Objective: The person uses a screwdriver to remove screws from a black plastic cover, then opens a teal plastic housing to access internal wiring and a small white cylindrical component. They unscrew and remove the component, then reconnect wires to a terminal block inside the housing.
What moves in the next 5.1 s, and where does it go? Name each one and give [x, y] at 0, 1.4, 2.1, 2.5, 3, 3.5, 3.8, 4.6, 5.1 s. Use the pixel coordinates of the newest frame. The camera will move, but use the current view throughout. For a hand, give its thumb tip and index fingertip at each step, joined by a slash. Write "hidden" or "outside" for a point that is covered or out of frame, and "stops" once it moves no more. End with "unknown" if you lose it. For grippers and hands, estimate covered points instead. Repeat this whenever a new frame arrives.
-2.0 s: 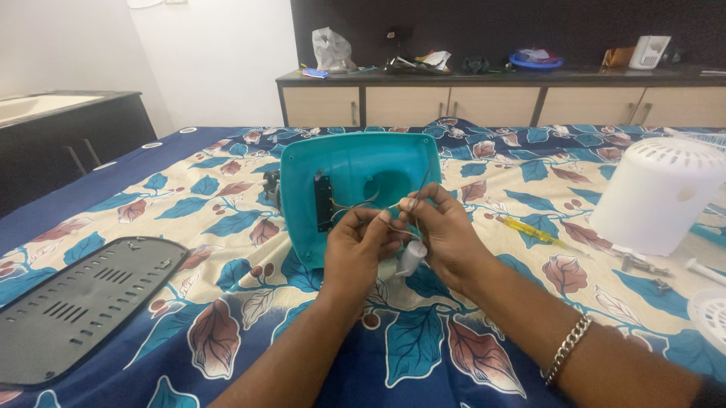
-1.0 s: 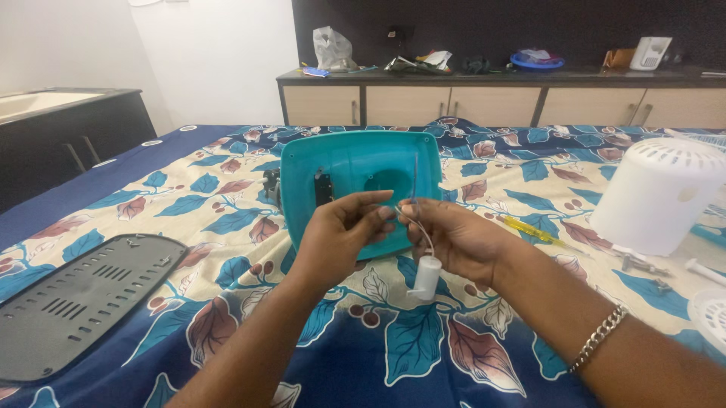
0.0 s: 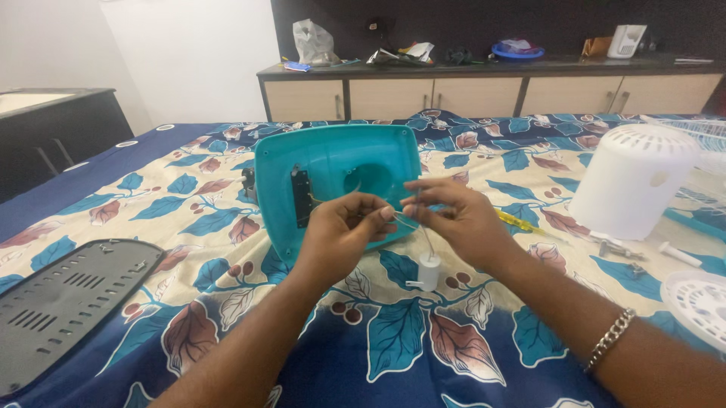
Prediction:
white cylindrical capacitor with leads: [429, 272] [426, 270] [431, 295] [428, 284] [424, 270] [419, 262] stops
left hand: [385, 212]/[389, 212] [379, 228]/[383, 224] [382, 227]/[385, 221] [380, 220]/[380, 226] [390, 222]/[393, 213] [378, 214]/[386, 223] [377, 216]/[386, 217] [387, 223]/[391, 232] [380, 215]/[390, 216]
right hand: [409, 212]/[405, 203] [430, 194]/[413, 213] [413, 225]/[397, 235] [396, 230]/[396, 221] [397, 220]/[395, 213] [392, 223]/[390, 216] [402, 214]/[403, 209] [403, 215]/[398, 218] [403, 218]/[404, 215]

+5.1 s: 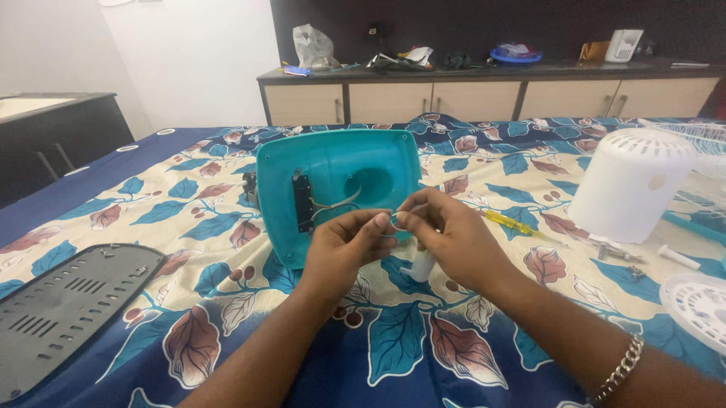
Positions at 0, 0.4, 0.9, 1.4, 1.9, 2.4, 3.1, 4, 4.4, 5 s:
white cylindrical capacitor with leads: [422, 265] [424, 271] [428, 279] [445, 226] [435, 247] [432, 255] [430, 263] [443, 271] [449, 275] [443, 267]
left hand: [381, 218]/[392, 218] [384, 220]/[391, 226] [382, 194]/[385, 193] [380, 182]/[386, 157] [382, 183]/[383, 172] [375, 195]/[383, 201] [379, 211]/[382, 196] [380, 212]/[388, 219] [387, 222]/[385, 206] [383, 218]/[382, 217]
right hand: [405, 221]/[406, 218] [405, 222]/[404, 210] [411, 187]/[398, 205] [415, 167]/[402, 175] [410, 170]/[418, 202] [392, 202]/[394, 188] [401, 197]/[389, 213] [402, 212]/[398, 207] [407, 212]/[398, 228] [402, 213]/[393, 225]

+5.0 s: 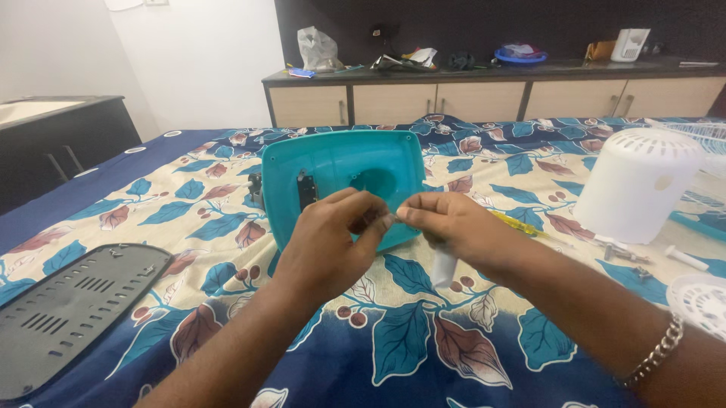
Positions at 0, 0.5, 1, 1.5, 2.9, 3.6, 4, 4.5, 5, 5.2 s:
white cylindrical capacitor with leads: [444, 267] [433, 255] [431, 266] [416, 267] hidden hidden hidden [461, 257] stops
bundle of fan wires: [332, 205] [332, 205] [332, 205] [332, 205] [326, 208] [317, 212] stops
left hand: [383, 219]/[382, 218] [380, 212]/[387, 215] [393, 225]/[385, 214] [388, 219]/[389, 218] [312, 234]/[313, 226] [305, 239]/[295, 230] [309, 232]/[304, 228] [309, 222]/[311, 215] [312, 229]/[308, 220] [313, 230]/[308, 224]
right hand: [402, 213]/[394, 225] [406, 210]/[399, 216] [407, 205]/[398, 222] [399, 211]/[394, 224] [350, 198]/[346, 190] [334, 226]/[334, 207] [329, 225]/[329, 210] [326, 224]/[328, 215] stops

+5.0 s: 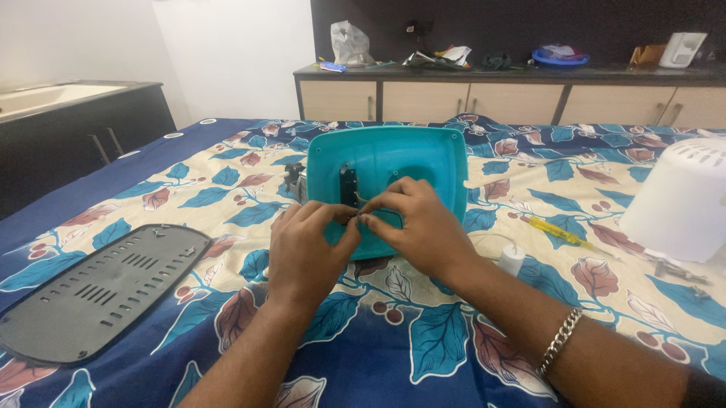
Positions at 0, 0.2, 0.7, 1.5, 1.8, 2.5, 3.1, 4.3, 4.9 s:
thin grey wire sleeve: hidden hidden hidden hidden hidden [530, 244] [518, 158] [385, 190] [378, 188]
bundle of fan wires: [362, 206] [363, 206] [365, 205] [376, 201] [375, 202] [374, 203] [375, 203] [370, 206] [368, 206]
left hand: [356, 223]/[351, 214] [357, 224]/[352, 217] [363, 230]/[360, 217] [353, 226]/[349, 219] [350, 224]/[354, 214] [349, 217]/[348, 210] [368, 226]/[358, 211] [378, 229]/[376, 228] [375, 235]/[368, 210]
right hand: [367, 224]/[369, 214] [367, 224]/[366, 212] [372, 222]/[371, 213] [530, 270]/[530, 263] [529, 267]/[527, 257] [538, 253]/[543, 248] [513, 171]/[505, 175] [385, 218]/[392, 216] [382, 214]/[389, 210]

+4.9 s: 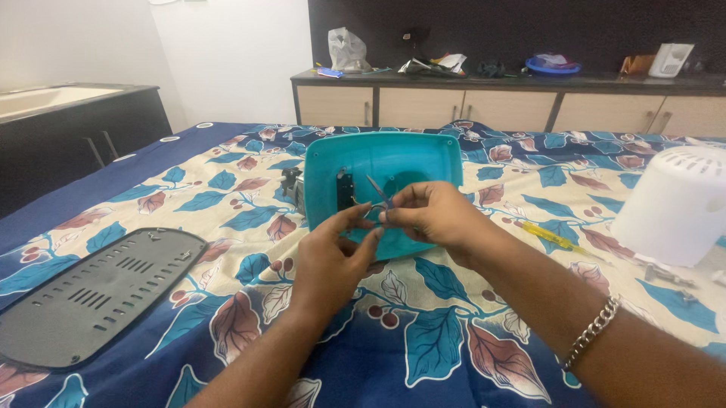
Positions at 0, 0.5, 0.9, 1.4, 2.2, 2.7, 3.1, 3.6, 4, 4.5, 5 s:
thin grey wire sleeve: [379, 192] [460, 179] hidden hidden hidden hidden hidden hidden hidden hidden hidden
left hand: [376, 237]/[369, 213] [381, 232]/[376, 229] [373, 227]/[374, 223] [373, 229]/[374, 223] [366, 219]/[366, 214] [350, 215]/[365, 222] [360, 217]/[375, 237] [371, 223]/[358, 221] [353, 208]/[369, 235] [365, 217]/[373, 229] [348, 212]/[360, 235]
right hand: [383, 217]/[389, 213] [464, 206]/[472, 195] [520, 257]/[522, 246] [516, 248]/[509, 238] [384, 218]/[379, 209] [381, 214]/[379, 204] [384, 225]/[377, 218] [381, 224]/[380, 217] [380, 223]/[376, 217] [376, 226]/[377, 218] [375, 227]/[374, 220]

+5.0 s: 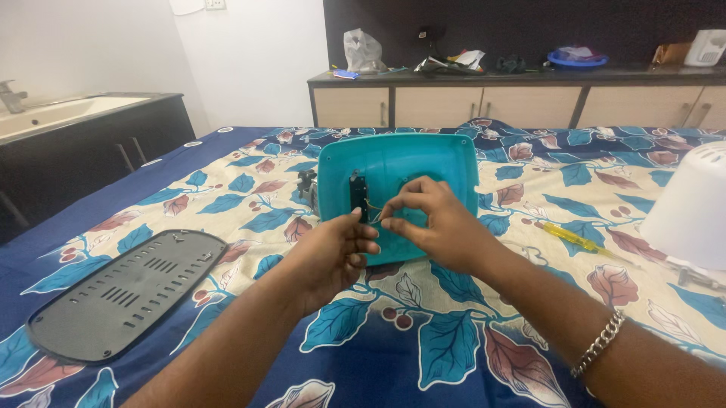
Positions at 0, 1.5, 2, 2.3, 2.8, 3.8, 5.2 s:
left hand: [360, 212]/[372, 235] [372, 224]/[372, 231] [362, 211]/[374, 234] [370, 227]/[376, 235] [365, 215]/[362, 233] [364, 216]/[376, 241] [365, 221]/[376, 236]

